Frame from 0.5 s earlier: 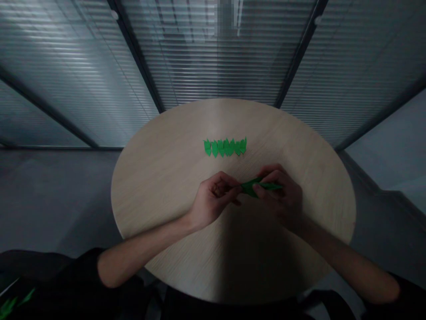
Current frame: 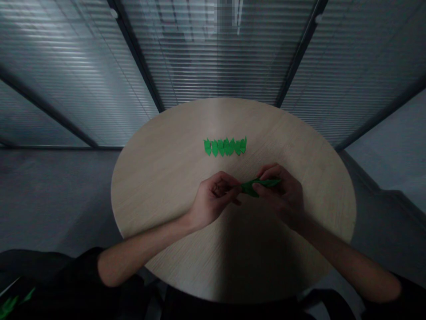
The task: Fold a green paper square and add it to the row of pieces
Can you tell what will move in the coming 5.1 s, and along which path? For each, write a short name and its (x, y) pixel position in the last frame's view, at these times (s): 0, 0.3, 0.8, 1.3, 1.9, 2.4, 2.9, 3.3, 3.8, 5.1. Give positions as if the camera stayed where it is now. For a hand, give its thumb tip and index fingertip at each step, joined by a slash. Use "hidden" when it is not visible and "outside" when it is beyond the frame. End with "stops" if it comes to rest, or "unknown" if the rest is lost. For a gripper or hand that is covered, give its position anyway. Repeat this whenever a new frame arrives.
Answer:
right hand: (255, 185)/(262, 182) (255, 185)/(261, 179) (253, 188)/(259, 183) (255, 185)/(262, 179) (247, 187)/(252, 179) (245, 191)/(247, 188) (251, 187)/(256, 180) (249, 186)/(252, 183) (249, 186)/(251, 183) (255, 178)/(263, 175)

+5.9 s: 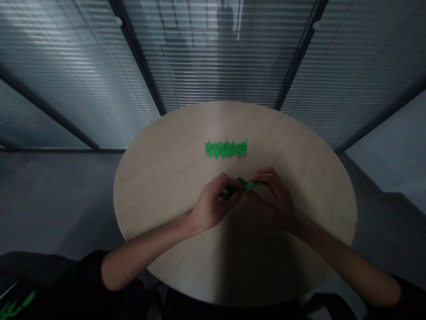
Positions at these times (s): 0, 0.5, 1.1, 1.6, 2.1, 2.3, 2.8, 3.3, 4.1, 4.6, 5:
green folded origami paper: (241, 186) (238, 192) (239, 191) (236, 192) (233, 190) (232, 190) (230, 191) stops
left hand: (241, 193)/(241, 189) (243, 202)/(245, 192) (243, 206)/(242, 190) (244, 199)/(238, 193) (244, 200)/(241, 188) (245, 201)/(241, 190) (247, 198)/(237, 192) (243, 193)/(234, 190) (242, 194)/(236, 191) stops
right hand: (249, 192)/(250, 185) (248, 194)/(251, 192) (252, 192)/(253, 192) (250, 194)/(250, 193) (252, 192)/(251, 193) (251, 193)/(249, 193) (251, 194)/(251, 195) (252, 194)/(250, 191) stops

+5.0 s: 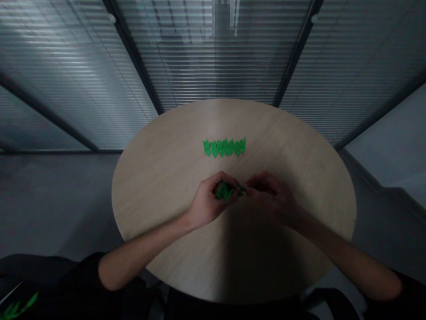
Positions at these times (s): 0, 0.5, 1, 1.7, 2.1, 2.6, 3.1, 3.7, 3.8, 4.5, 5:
green folded origami paper: (227, 191) (230, 192) (235, 190) (242, 191) (243, 192) (244, 193) (239, 178) (242, 187) stops
left hand: (239, 193)/(234, 189) (240, 197)/(235, 189) (237, 201)/(238, 184) (240, 201)/(244, 184) (240, 202)/(246, 185) (243, 204)/(247, 185) (231, 185)/(234, 179) (231, 185)/(232, 182) (234, 187)/(233, 182) (233, 187)/(232, 187) (234, 188)/(237, 191)
right hand: (246, 192)/(247, 186) (244, 193)/(246, 198) (246, 188)/(246, 194) (245, 190)/(243, 193) (244, 193)/(242, 194) (244, 192)/(242, 194) (245, 189)/(239, 187) (248, 193)/(246, 174) (245, 197)/(242, 185) (249, 199)/(246, 182) (246, 196)/(245, 189)

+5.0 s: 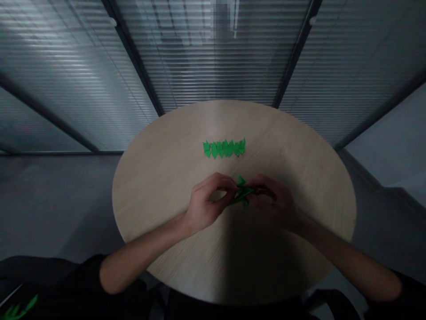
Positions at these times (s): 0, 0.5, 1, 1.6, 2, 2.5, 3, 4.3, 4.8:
left hand: (234, 190)/(236, 192) (238, 199)/(233, 183) (236, 192)/(233, 186) (234, 192)/(234, 191) (231, 190)/(232, 191) (230, 194)/(233, 192) (232, 195)/(237, 194) (235, 198)/(238, 198) (236, 198)/(237, 199)

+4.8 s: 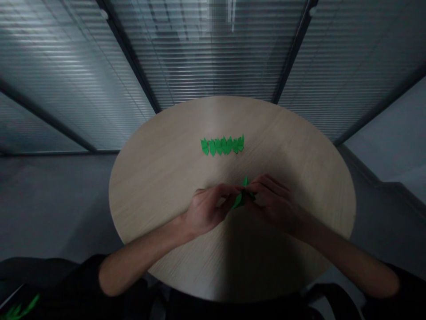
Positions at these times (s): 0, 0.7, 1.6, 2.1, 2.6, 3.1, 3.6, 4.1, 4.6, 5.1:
green folded origami paper: (244, 194) (240, 189) (241, 184) (242, 185) (242, 179) (242, 179) (241, 190) (246, 188) stops
left hand: (235, 197)/(236, 197) (232, 195)/(235, 194) (229, 192)/(230, 189) (229, 191)/(229, 188) (227, 181)/(221, 183) (234, 186)/(229, 179) (236, 193)/(240, 187) (242, 198)/(242, 188) (238, 192)/(238, 191) (238, 193)/(240, 191)
right hand: (245, 196)/(244, 196) (244, 195)/(243, 194) (249, 190)/(247, 184) (251, 189)/(248, 183) (245, 193)/(248, 173) (252, 186)/(249, 183) (248, 195)/(243, 195) (252, 195)/(246, 193) stops

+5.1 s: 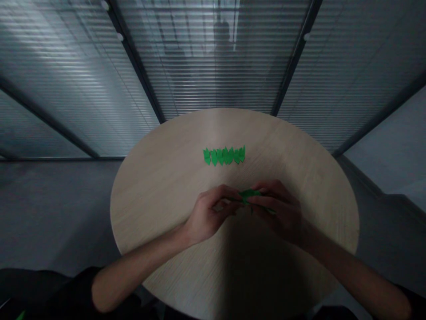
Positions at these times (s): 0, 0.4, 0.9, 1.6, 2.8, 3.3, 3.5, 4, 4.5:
green folded origami paper: (250, 196) (250, 196) (249, 198) (250, 197) (253, 197) (254, 198) (255, 197) (255, 198) (258, 200)
right hand: (254, 206)/(248, 202) (252, 202)/(254, 202) (251, 197)/(254, 199) (251, 202)/(253, 203) (252, 201)/(255, 202) (253, 201)/(259, 204) (253, 201)/(260, 205) (253, 200)/(261, 204) (253, 203)/(250, 199)

